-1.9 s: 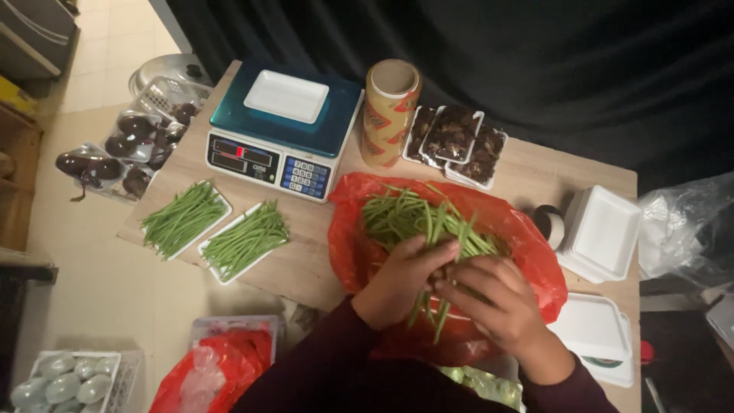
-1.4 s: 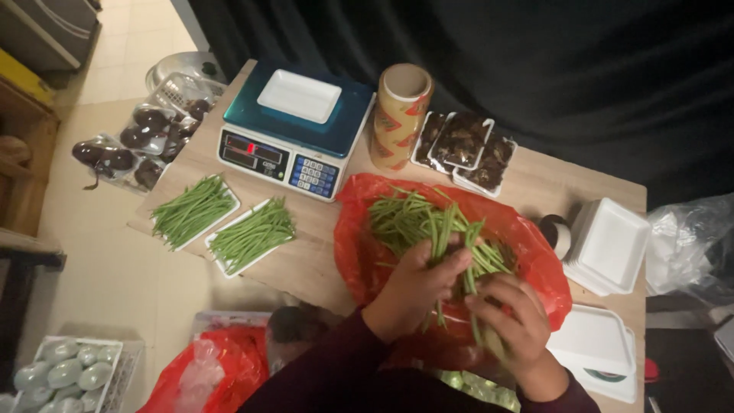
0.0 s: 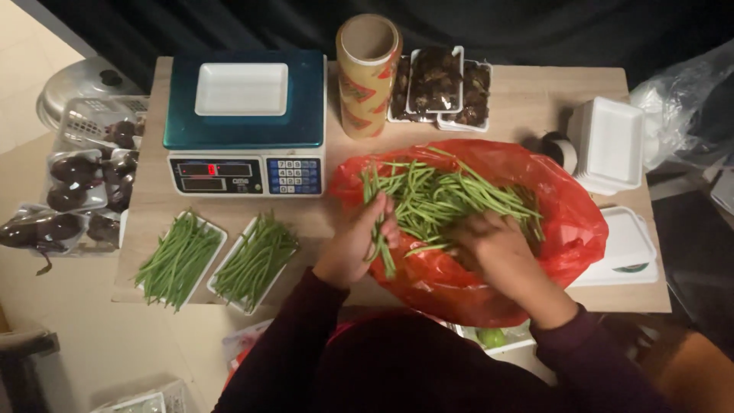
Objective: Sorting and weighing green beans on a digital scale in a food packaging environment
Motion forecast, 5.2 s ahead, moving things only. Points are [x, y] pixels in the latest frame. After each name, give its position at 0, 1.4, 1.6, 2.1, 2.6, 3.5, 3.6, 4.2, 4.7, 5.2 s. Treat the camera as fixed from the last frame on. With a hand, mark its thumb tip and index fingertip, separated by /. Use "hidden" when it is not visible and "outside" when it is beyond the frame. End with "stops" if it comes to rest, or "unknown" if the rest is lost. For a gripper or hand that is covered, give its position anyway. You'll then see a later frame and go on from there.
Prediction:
large bunch of green beans: [377, 221] [387, 228] [380, 216] [369, 235] [392, 234] [377, 235] [392, 226] [388, 232] [407, 234] [384, 218]
left hand: [387, 195]/[401, 205] [397, 198]/[400, 206] [399, 196]/[407, 204] [377, 199]/[392, 218] [414, 212]/[410, 221] [376, 198]/[388, 211] [386, 190]/[398, 203] [388, 208]/[396, 204] [418, 206]/[423, 201] [387, 185]/[390, 186]
right hand: [455, 254]/[456, 244] [526, 208]/[522, 205] [513, 226]/[506, 223] [461, 215]/[460, 210] [473, 215]/[478, 203] [476, 191]/[481, 179] [455, 230]/[457, 223] [477, 198]/[484, 188] [520, 173]/[517, 166] [463, 220]/[459, 211]

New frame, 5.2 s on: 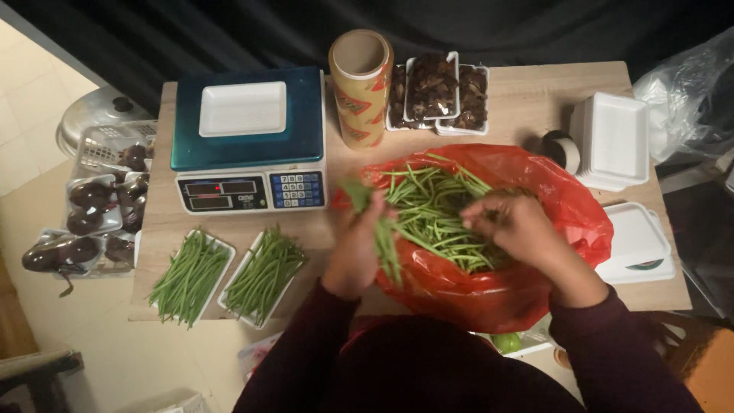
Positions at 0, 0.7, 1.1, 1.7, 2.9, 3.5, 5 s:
large bunch of green beans: [381, 229] [398, 234] [417, 200] [414, 224] [397, 230] [366, 215] [406, 233]
left hand: [382, 197]/[386, 197] [408, 203]/[408, 208] [444, 187]/[438, 177] [427, 185]/[431, 195] [419, 201]/[416, 198] [374, 178]/[379, 189] [431, 211]/[433, 206]
right hand: [460, 228]/[455, 219] [502, 210]/[501, 202] [456, 209]/[454, 201] [472, 209]/[474, 202] [497, 183]/[495, 174] [464, 234]/[460, 223] [482, 196]/[482, 183]

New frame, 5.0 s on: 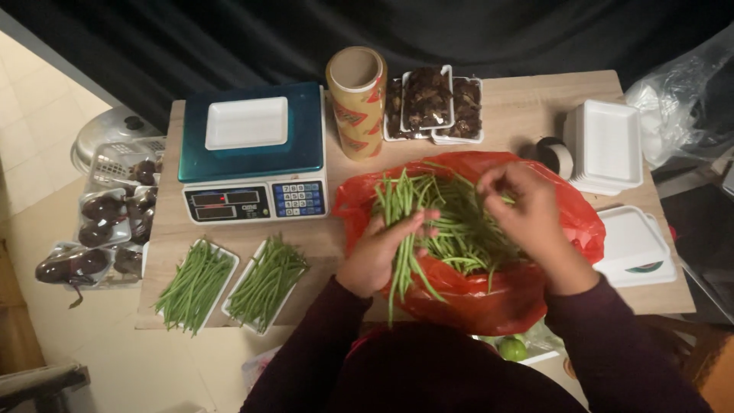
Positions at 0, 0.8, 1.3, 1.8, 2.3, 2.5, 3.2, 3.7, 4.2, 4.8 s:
large bunch of green beans: [403, 235] [371, 238] [392, 240] [405, 237] [372, 225] [362, 222] [384, 239] [404, 272] [365, 251] [405, 251]
left hand: [426, 213]/[429, 208] [381, 214]/[385, 207] [403, 216]/[406, 209] [417, 214]/[419, 206] [379, 194]/[379, 196] [364, 193]/[368, 191] [397, 219]/[403, 209] [417, 227]/[434, 247] [374, 213]/[380, 220] [423, 222]/[427, 223]
right hand: [476, 198]/[476, 185] [456, 221]/[460, 210] [504, 187]/[504, 186] [516, 192]/[517, 185] [465, 236]/[462, 225] [457, 244]/[469, 241] [514, 207]/[518, 203] [428, 235]/[421, 246] [440, 203]/[441, 198] [520, 194]/[515, 187]

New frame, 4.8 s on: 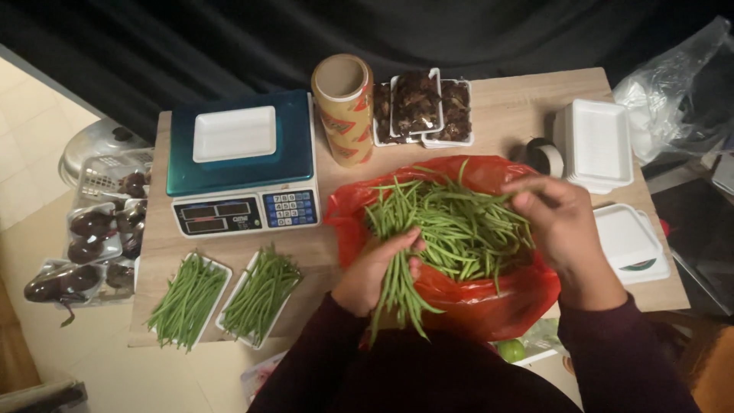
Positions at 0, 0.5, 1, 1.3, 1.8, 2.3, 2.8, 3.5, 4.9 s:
large bunch of green beans: [398, 262] [379, 234] [408, 258] [348, 252] [342, 248] [357, 251] [353, 283] [329, 299] [359, 284]
left hand: [415, 232]/[419, 231] [378, 199]/[388, 198] [433, 231]/[429, 225] [367, 231]/[374, 238] [363, 226]/[364, 227] [366, 231]/[369, 222] [364, 242]/[381, 248] [339, 259]/[346, 270] [368, 251]/[379, 259]
right hand: [511, 201]/[506, 193] [511, 235]/[511, 218] [441, 229]/[441, 236] [417, 212]/[417, 199] [446, 237]/[451, 228] [390, 264]/[394, 267] [369, 305]/[361, 293] [447, 222]/[456, 215] [427, 200]/[425, 191]

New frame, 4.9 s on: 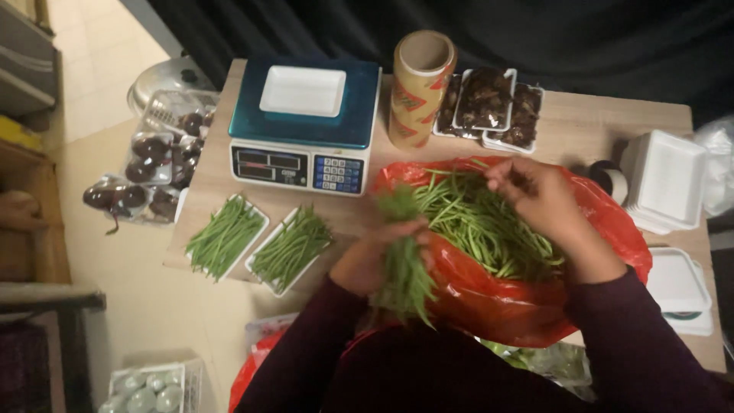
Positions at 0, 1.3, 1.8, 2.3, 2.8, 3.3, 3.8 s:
large bunch of green beans: [404, 252] [394, 258] [420, 225] [431, 214] [390, 191] [290, 90] [291, 86]
left hand: [421, 223]/[428, 234] [406, 225]/[409, 229] [441, 199]/[434, 197] [448, 180]/[433, 178] [404, 163]/[388, 150] [270, 120]/[263, 116] [291, 112]/[247, 70]
right hand: [488, 189]/[488, 180] [479, 176]/[483, 176] [467, 202]/[468, 198] [473, 220]/[474, 214] [394, 229]/[387, 163] [305, 116]/[303, 94] [301, 100]/[304, 79]

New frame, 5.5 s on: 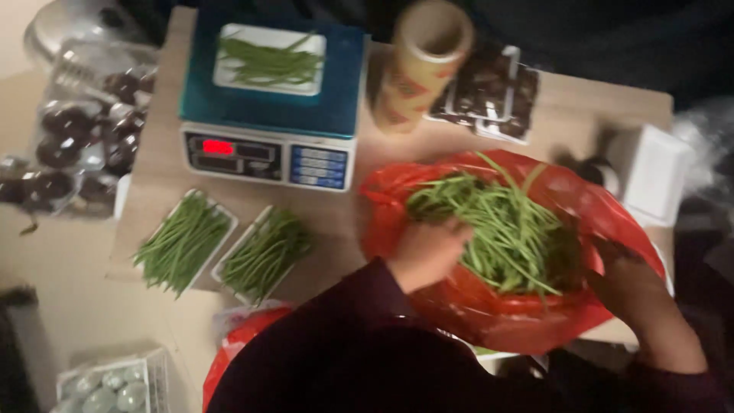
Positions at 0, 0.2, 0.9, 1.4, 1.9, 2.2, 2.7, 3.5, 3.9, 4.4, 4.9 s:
red plastic bag of green beans: [505, 250] [505, 250] [513, 252] [508, 247] [509, 252] [518, 252] [530, 255] stops
small bunch of green beans: hidden hidden hidden hidden hidden hidden hidden [479, 193] [518, 196] [477, 180] [511, 211]
left hand: [452, 260]/[465, 239] [465, 242]/[475, 226] [432, 313]/[430, 309] [427, 316]/[442, 302] [440, 268]/[446, 257] [473, 257]/[464, 253] [510, 245]/[486, 241] [508, 222]/[488, 220] [523, 184]/[532, 185] [471, 154]/[492, 153] [514, 204]/[530, 209]
right hand: [584, 274]/[583, 236] [569, 261]/[561, 248] [512, 258]/[506, 237] [483, 266]/[465, 234] [533, 257]/[534, 221] [542, 257]/[538, 236] [546, 276]/[538, 254] [661, 246]/[657, 236] [687, 263]/[698, 251] [554, 254]/[564, 230] [646, 224]/[643, 225]

